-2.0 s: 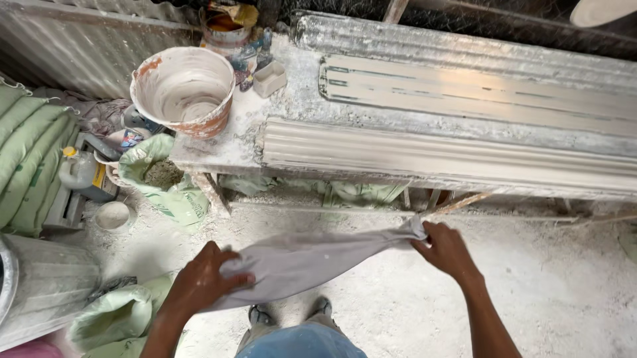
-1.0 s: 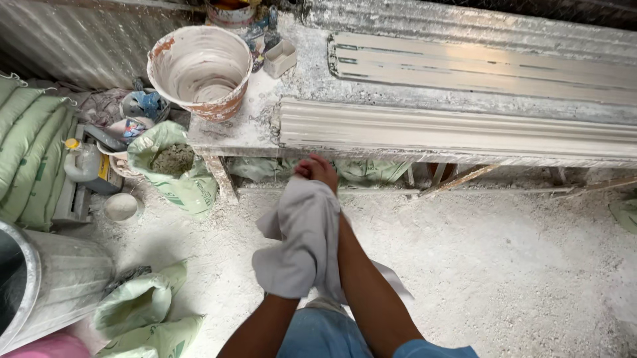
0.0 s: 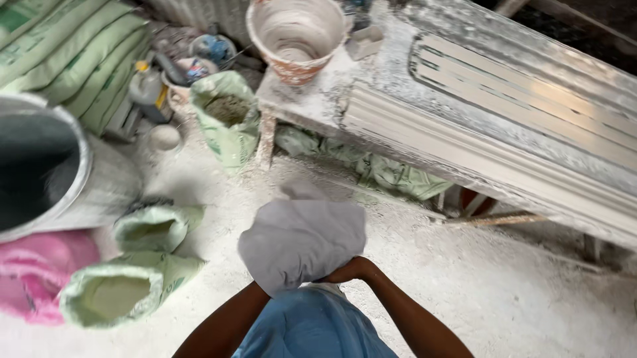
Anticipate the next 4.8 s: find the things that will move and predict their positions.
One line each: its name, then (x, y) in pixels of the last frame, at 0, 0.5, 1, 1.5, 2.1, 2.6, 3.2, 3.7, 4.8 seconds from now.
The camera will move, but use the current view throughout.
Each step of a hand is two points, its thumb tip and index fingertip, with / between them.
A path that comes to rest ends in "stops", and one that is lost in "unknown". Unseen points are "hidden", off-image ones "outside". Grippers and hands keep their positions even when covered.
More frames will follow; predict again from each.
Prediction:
light grey cloth: (302, 241) (335, 281) (321, 241) (309, 240) (371, 230) (393, 226) (410, 205) (388, 229) (343, 200)
left hand: (308, 232)/(314, 217) (343, 276)/(343, 248) (345, 261)/(346, 228) (333, 222)/(338, 200) (420, 221)/(427, 197) (361, 252)/(364, 239) (400, 226)/(394, 208) (420, 223)/(421, 211) (373, 172)/(375, 182)
right hand: (310, 260)/(307, 258) (294, 281)/(288, 278) (326, 274)/(316, 272) (404, 246)/(415, 224) (415, 203)/(405, 190) (480, 187)/(473, 175) (513, 172)/(501, 131) (422, 120)/(402, 112) (424, 225)/(421, 191)

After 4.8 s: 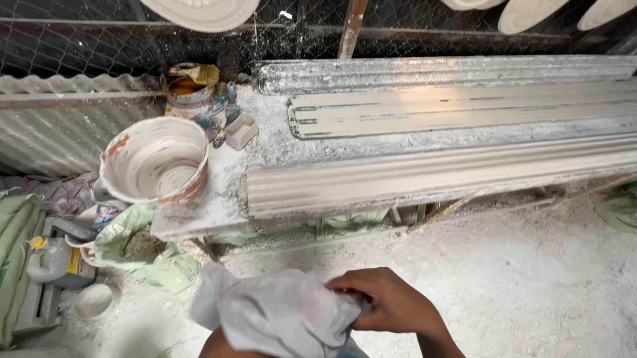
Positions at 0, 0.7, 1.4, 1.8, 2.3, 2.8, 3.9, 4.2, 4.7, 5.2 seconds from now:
light grey cloth: (279, 310) (290, 125) outside outside outside stops
plaster-coated orange bucket: (156, 162) (156, 162) (156, 162) (156, 162) (156, 162) (156, 162) (179, 171) (182, 168) (152, 166) (43, 161)
small rectangular plastic container: (241, 131) (241, 131) (241, 131) (241, 131) (241, 131) (241, 131) (240, 130) (185, 140) (132, 179) (50, 174)
left hand: (279, 282)/(293, 284) (314, 94)/(328, 95) outside unknown
right hand: (348, 325)/(330, 285) (410, 111)/(399, 93) (381, 112)/(378, 109) (373, 140)/(368, 137) (373, 163)/(365, 163) (305, 155)/(301, 156) (247, 123)/(252, 122) (199, 142)/(202, 141) (145, 185)/(150, 183) (129, 138)/(129, 139)

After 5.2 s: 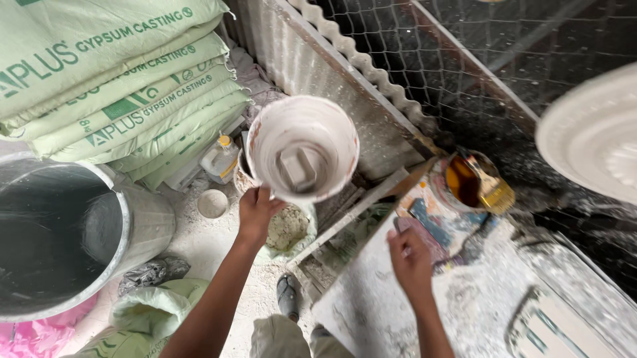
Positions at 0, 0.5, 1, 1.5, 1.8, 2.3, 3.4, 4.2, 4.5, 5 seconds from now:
plaster-coated orange bucket: (303, 149) (276, 150) (273, 166) stops
small rectangular plastic container: (297, 169) (278, 160) (274, 171) hidden hidden hidden hidden hidden hidden hidden
putty knife with purple handle: hidden (447, 275) (447, 275) (447, 275) (451, 268) (369, 292) (376, 317) outside (486, 357) outside
left hand: (265, 184)/(272, 192) (267, 166)/(273, 173) (268, 179)/(259, 181) (407, 268)/(410, 257) (428, 275)/(433, 264) (370, 297)/(353, 275) (367, 340)/(363, 312) outside outside outside
right hand: (389, 236)/(389, 238) (394, 292)/(393, 286) (401, 338)/(395, 343) (408, 342)/(410, 331) outside outside outside outside outside (494, 335)/(487, 330)

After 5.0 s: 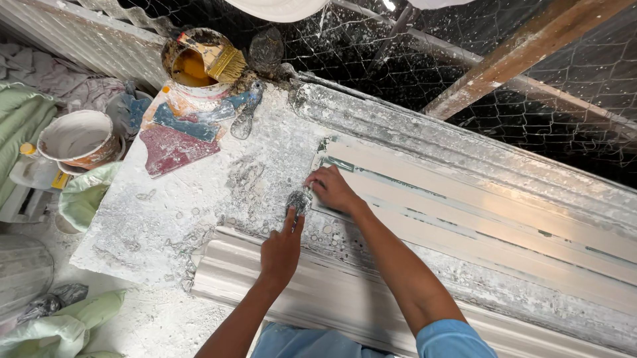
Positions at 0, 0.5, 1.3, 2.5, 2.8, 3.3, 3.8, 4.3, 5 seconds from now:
putty knife with purple handle: (297, 208) (298, 203) (302, 198) (303, 184) (304, 181) (304, 177) (301, 183) (296, 174) (310, 172)
left hand: (289, 242)/(299, 215) (284, 239)/(299, 212) (288, 234)/(304, 209) (294, 225)/(305, 198) (295, 220)/(305, 194) (297, 211)/(306, 188) (298, 204)/(307, 184) (289, 208)/(300, 184) (302, 200)/(312, 179)
right hand: (313, 187)/(308, 186) (329, 204)/(329, 201) (328, 204)/(330, 202) (328, 203)/(329, 199) (327, 203)/(328, 199) (328, 203)/(329, 200) (328, 202)/(328, 199) (328, 204)/(328, 200) (330, 196)/(331, 186)

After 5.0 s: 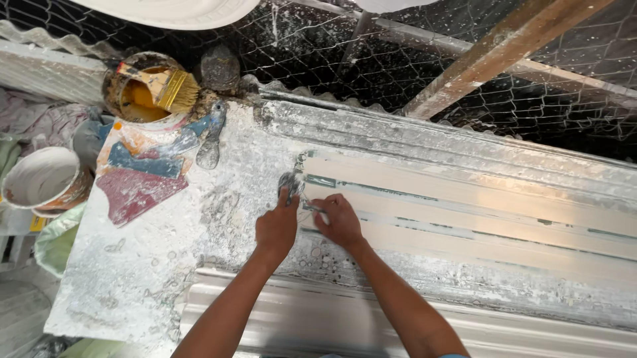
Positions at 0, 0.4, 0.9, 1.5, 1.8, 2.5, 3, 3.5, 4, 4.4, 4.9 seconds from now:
putty knife with purple handle: (289, 189) (288, 186) (291, 173) (290, 177) (291, 176) (293, 166) (288, 158) (274, 215) (282, 227) (275, 225) (276, 188)
left hand: (286, 219)/(294, 194) (283, 217)/(293, 195) (285, 208)/(294, 184) (291, 202)/(296, 181) (291, 202)/(296, 179) (294, 189)/(298, 171) (280, 188)/(294, 166) (268, 252)/(277, 222) (281, 251)/(281, 225) (280, 233)/(282, 209) (274, 210)/(279, 180)
right hand: (314, 212)/(313, 202) (305, 164)/(310, 167) (320, 170)/(323, 174) (321, 172)/(324, 175) (320, 172)/(323, 174) (319, 173)/(322, 175) (319, 168)/(323, 172) (296, 205)/(299, 196) (308, 200)/(312, 199) (307, 201)/(310, 198) (312, 201)/(313, 197)

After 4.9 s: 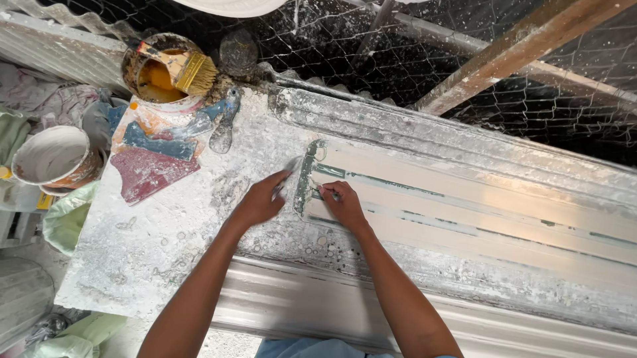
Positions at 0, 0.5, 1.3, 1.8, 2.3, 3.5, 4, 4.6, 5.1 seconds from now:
putty knife with purple handle: (287, 176) (297, 233) (324, 239) (379, 248) (387, 243) (370, 238) (361, 236) (332, 231) (320, 227)
left hand: (283, 198)/(289, 168) (269, 269)/(295, 240) (326, 267)/(326, 237) (366, 263)/(352, 239) (376, 244)/(373, 225) (351, 238)/(348, 217) (340, 235)/(332, 215) (322, 233)/(313, 211) (308, 228)/(301, 209)
right hand: (321, 191)/(321, 187) (349, 214)/(350, 203) (385, 238)/(388, 226) (394, 267)/(386, 248) (396, 252)/(389, 237) (374, 245)/(367, 230) (360, 243)/(352, 228) (337, 238)/(330, 223) (323, 235)/(317, 221)

